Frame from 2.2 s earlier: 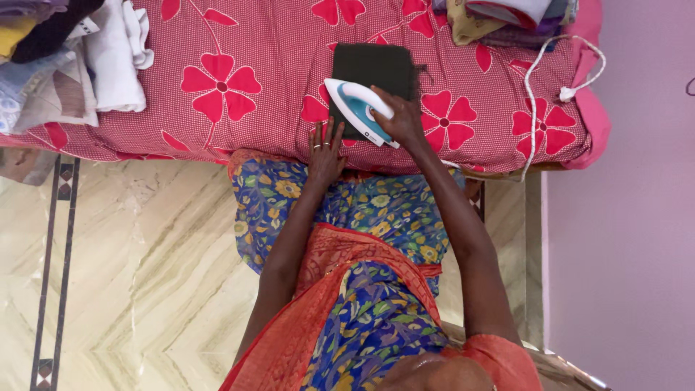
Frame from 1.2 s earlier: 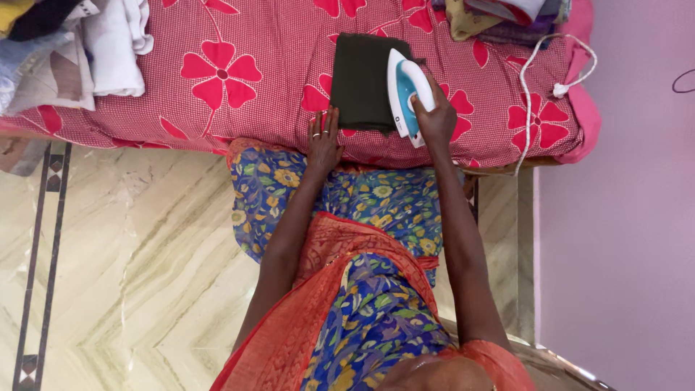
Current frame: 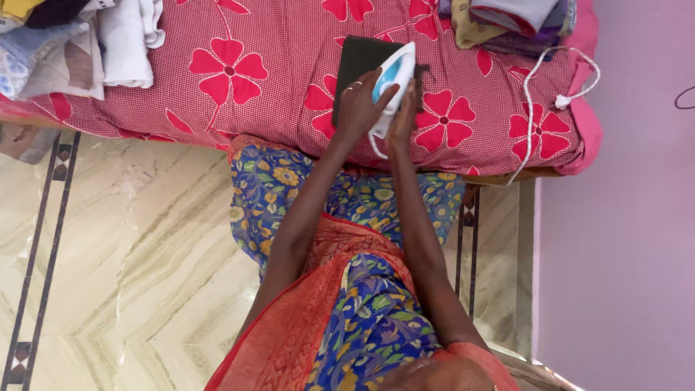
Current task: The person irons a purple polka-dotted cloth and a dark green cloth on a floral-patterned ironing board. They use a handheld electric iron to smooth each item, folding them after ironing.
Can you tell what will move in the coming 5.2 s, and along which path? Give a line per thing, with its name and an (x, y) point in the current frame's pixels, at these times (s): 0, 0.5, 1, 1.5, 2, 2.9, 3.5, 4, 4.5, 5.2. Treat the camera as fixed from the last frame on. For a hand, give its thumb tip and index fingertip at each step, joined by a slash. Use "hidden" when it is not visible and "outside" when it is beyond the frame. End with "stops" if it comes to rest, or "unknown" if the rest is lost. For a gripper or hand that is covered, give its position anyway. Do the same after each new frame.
white and teal electric iron: (392, 87) (372, 108) (387, 82) (337, 92) (394, 112) (335, 105) (392, 99) (350, 73) (372, 79) (348, 110)
left hand: (391, 91)/(375, 74) (378, 121)/(372, 91) (397, 80)/(384, 54) (342, 99)/(326, 76) (401, 118)/(398, 90) (337, 108)/(319, 88) (400, 100)/(393, 71) (354, 64)/(333, 45) (379, 76)/(367, 53) (350, 112)/(339, 87)
right hand: (411, 93)/(410, 82) (395, 146)/(393, 126) (396, 149)/(394, 136) stops

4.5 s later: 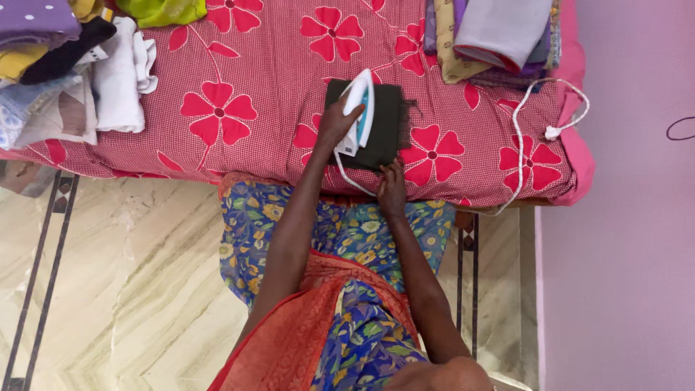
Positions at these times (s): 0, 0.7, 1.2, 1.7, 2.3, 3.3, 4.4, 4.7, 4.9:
white and teal electric iron: (357, 111) (335, 141) (361, 146) (377, 115) (325, 127) (365, 107) (382, 130) (372, 110) (351, 107)
left hand: (364, 108)/(351, 86) (336, 143)/(325, 120) (363, 151)/(360, 124) (387, 113)/(377, 87) (327, 125)/(311, 107) (375, 103)/(360, 82) (392, 130)/(386, 104) (379, 107)/(367, 84) (356, 102)/(342, 84)

